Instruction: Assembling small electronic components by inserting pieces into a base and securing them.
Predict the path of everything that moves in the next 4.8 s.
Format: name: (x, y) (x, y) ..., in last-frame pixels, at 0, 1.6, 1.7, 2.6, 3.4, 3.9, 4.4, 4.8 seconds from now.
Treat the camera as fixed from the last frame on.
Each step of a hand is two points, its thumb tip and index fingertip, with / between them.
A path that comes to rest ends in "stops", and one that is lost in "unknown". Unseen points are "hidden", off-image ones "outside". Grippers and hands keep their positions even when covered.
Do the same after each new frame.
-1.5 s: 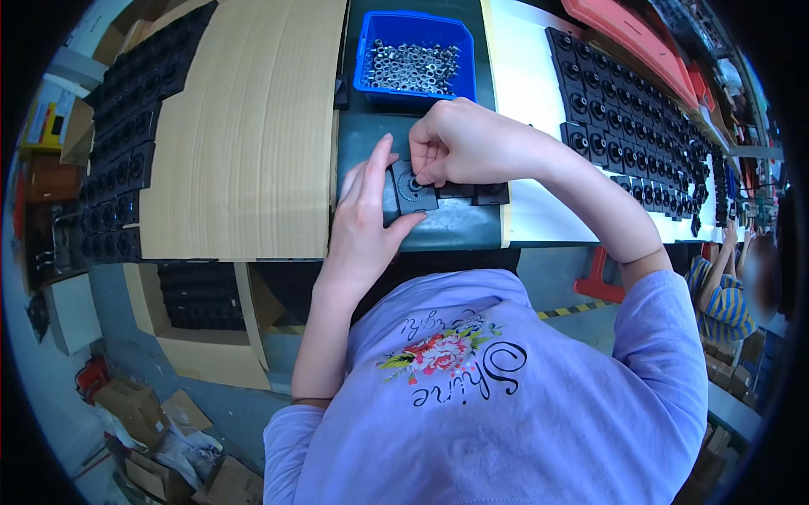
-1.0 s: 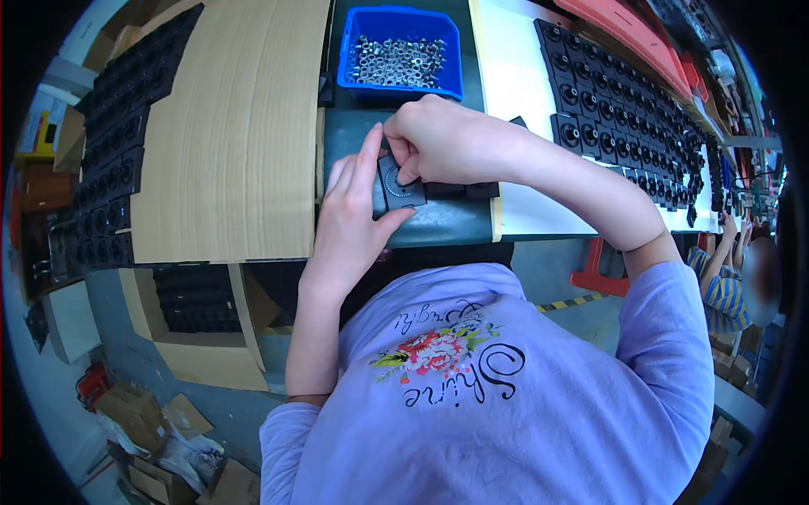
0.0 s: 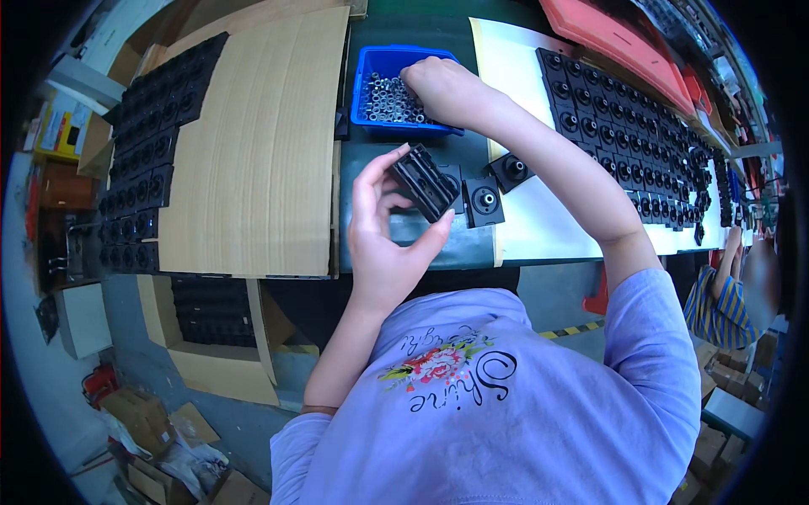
black plastic base: (423, 182) (422, 174) (424, 175) (377, 178) (388, 162) stops
black plastic base: (453, 184) (453, 184) (453, 184) (453, 184) (442, 171) (432, 168) (447, 178) (456, 190)
left hand: (449, 216)/(400, 153) (420, 204)/(400, 156) (422, 205)/(403, 156) (383, 211)/(362, 174) (454, 219)/(463, 157) (455, 220)/(397, 142) (454, 230)/(413, 155) (448, 240)/(423, 161)
right hand: (426, 95)/(421, 91) (436, 164)/(422, 136) (435, 164)/(419, 131) (415, 110)/(407, 99) (428, 85)/(426, 79) (465, 180)/(464, 168) (458, 182)/(461, 166) (459, 192)/(444, 163)

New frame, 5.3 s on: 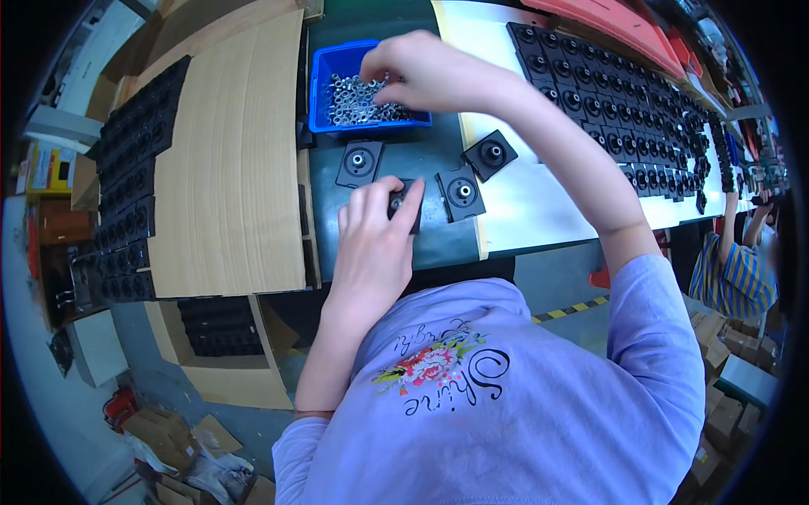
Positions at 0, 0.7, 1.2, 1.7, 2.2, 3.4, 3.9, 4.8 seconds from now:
black plastic base: (404, 205) (393, 170) stops
black plastic base: (461, 193) (466, 189) (378, 186) (398, 196) (453, 195) hidden hidden hidden
black plastic base: (490, 154) (490, 154) (490, 154) (490, 154) (490, 154) (411, 166) (394, 181) (417, 185)
small metal nut: hidden hidden hidden hidden hidden (399, 90) (408, 173) hidden
left hand: (400, 238)/(418, 184) (474, 220)/(459, 150) (341, 197)/(377, 145) (394, 236)/(400, 157) (461, 224)/(459, 171) (385, 185)/(400, 144) (410, 212)/(355, 151) (412, 217)/(386, 170)
right hand: (381, 96)/(372, 77) (384, 79)/(379, 74) (413, 177)/(410, 167) (415, 202)/(393, 165) (415, 89)/(399, 74) (413, 94)/(416, 84) (423, 184)/(419, 169) (418, 189)/(410, 158)

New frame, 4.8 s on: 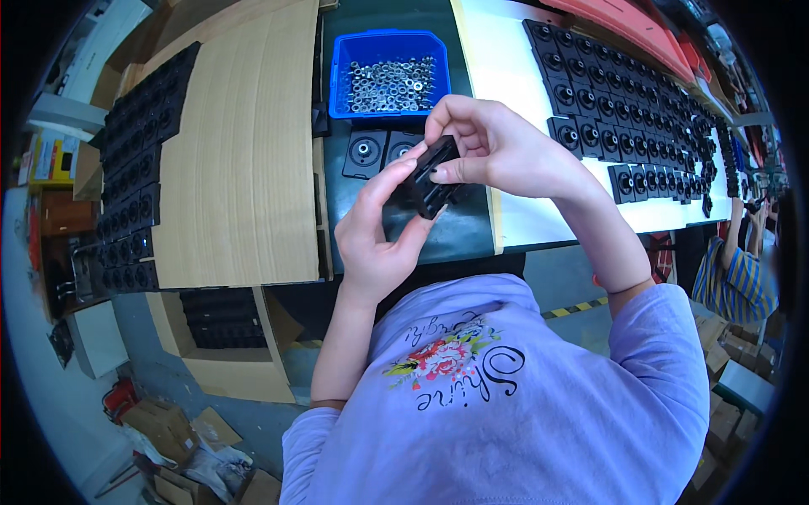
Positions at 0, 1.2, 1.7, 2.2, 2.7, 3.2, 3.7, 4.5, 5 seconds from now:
black plastic base: (364, 153) (364, 143) (376, 162) (402, 197) (475, 196) (532, 198) (533, 191) (539, 191) hidden
black plastic base: (403, 148) (408, 155) (414, 165) (431, 183) (562, 204) (562, 195) (570, 189) stops
black plastic base: hidden (466, 181) (456, 167) (467, 185) (584, 200) (580, 189) (589, 183) stops
black plastic base: (434, 177) hidden hidden hidden hidden hidden hidden (633, 183) (633, 183)
left hand: (427, 210)/(405, 161) (405, 192)/(410, 150) (410, 212)/(387, 146) (432, 222)/(414, 147) (550, 238)/(559, 176) (538, 225)/(528, 170) (537, 221)/(536, 163) (518, 213)/(526, 152) (559, 262)/(572, 179)
right hand: (435, 181)/(428, 149) (472, 224)/(458, 159) (443, 208)/(440, 136) (454, 215)/(436, 158) (566, 242)/(574, 182) (552, 225)/(562, 175) (573, 215)/(589, 171) (705, 218)/(715, 213) (697, 177)/(705, 178)

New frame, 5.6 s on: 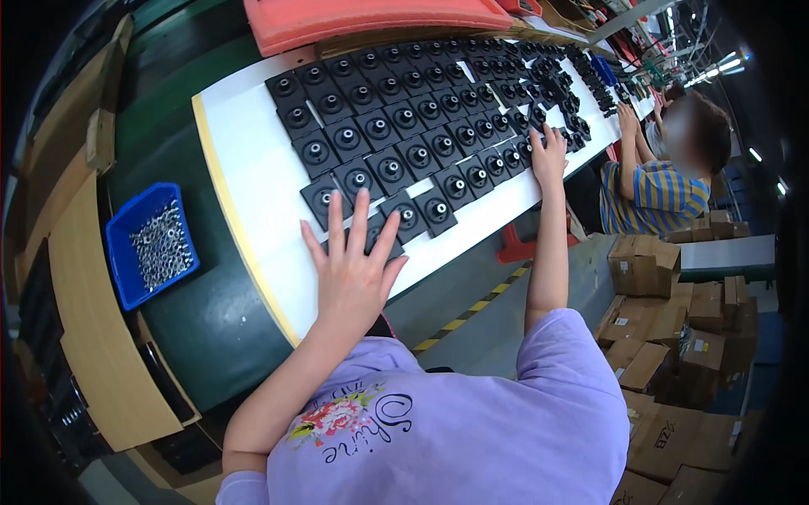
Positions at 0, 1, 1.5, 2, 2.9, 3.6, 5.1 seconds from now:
black plastic base: hidden hidden hidden (101, 448) (101, 448) (101, 448) (127, 422)
black plastic base: hidden hidden hidden (67, 406) (67, 406) (67, 406) (79, 379)
black plastic base: hidden hidden hidden (59, 370) (59, 370) hidden (72, 328)
left hand: (399, 262)/(397, 219) (396, 248)/(335, 181) (336, 323)/(287, 289) (112, 435)/(104, 431) (118, 412)/(110, 410) (99, 392)/(88, 392) (93, 396)/(86, 389)
right hand: (529, 131)/(544, 123) (433, 155)/(462, 122) (358, 116)/(370, 85) (160, 246)/(141, 232) (71, 352)/(74, 338) (80, 378)/(77, 372) (96, 393)/(81, 380)

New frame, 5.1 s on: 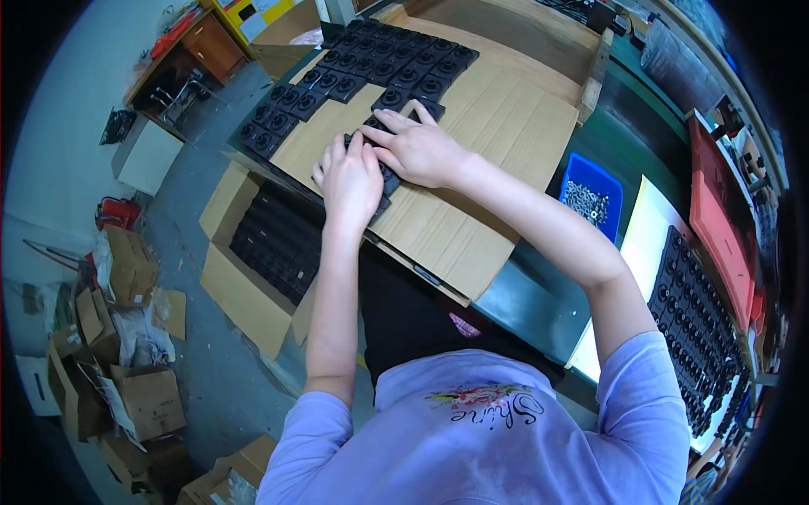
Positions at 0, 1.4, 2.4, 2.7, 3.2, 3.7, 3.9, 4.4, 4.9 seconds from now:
black plastic base: (377, 206) (444, 243) stops
black plastic base: (377, 126) (429, 149) stops
black plastic base: (426, 111) (478, 140) stops
black plastic base: hidden (307, 108) (323, 112) (342, 118) (382, 135) (398, 144) stops
black plastic base: hidden hidden hidden (327, 106) (357, 128) (368, 138) stops
black plastic base: hidden hidden (301, 97) (313, 101) (336, 121) (346, 129) stops
black plastic base: hidden hidden (306, 137) (324, 147) (360, 177) (370, 184) stops
black plastic base: hidden hidden (252, 139) (252, 139) (252, 139) (251, 138) (251, 138) (292, 132) (306, 137)
left hand: (367, 149)/(356, 135) (295, 90)/(271, 86) (305, 98)/(290, 88) (324, 106)/(310, 95) (353, 128)/(333, 116) (264, 122)/(243, 123) (266, 133)/(246, 126) (303, 130)/(290, 123) (392, 209)/(378, 177)
right hand: (374, 154)/(367, 128) (628, 196)/(627, 188) (635, 216)/(632, 207) (637, 218)/(635, 207) (590, 192)/(587, 184) (576, 203)/(571, 179) (572, 205)/(565, 190) (576, 213)/(574, 202) (588, 204)/(583, 197)

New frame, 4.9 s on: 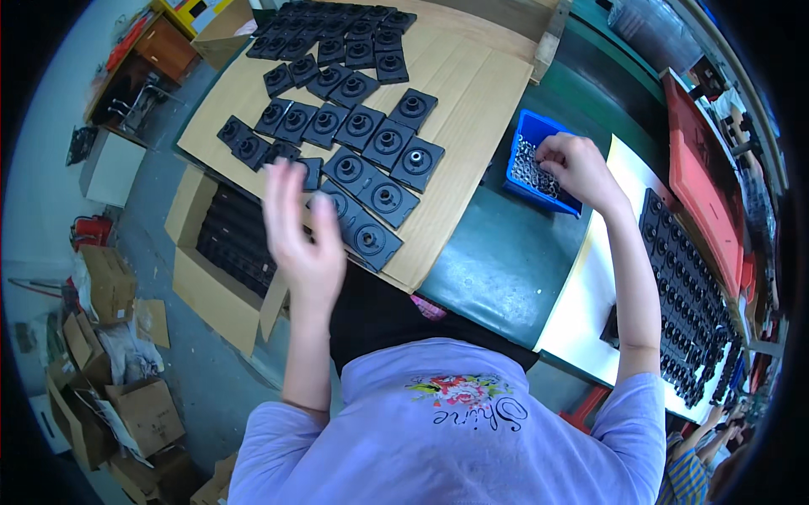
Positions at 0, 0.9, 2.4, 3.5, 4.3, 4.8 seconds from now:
black plastic base: (370, 240) (370, 240) (405, 245) (414, 245) (399, 247) (395, 252)
left hand: (316, 197)/(297, 165) (412, 244)/(395, 219) (395, 267)/(370, 235) (413, 279)/(391, 244) (434, 282)/(378, 223) (423, 282)/(359, 223)
right hand: (550, 168)/(543, 160) (389, 185)/(391, 173) (532, 175)/(527, 166) (537, 181)/(536, 179) (428, 254)/(436, 244) (501, 159)/(511, 147)

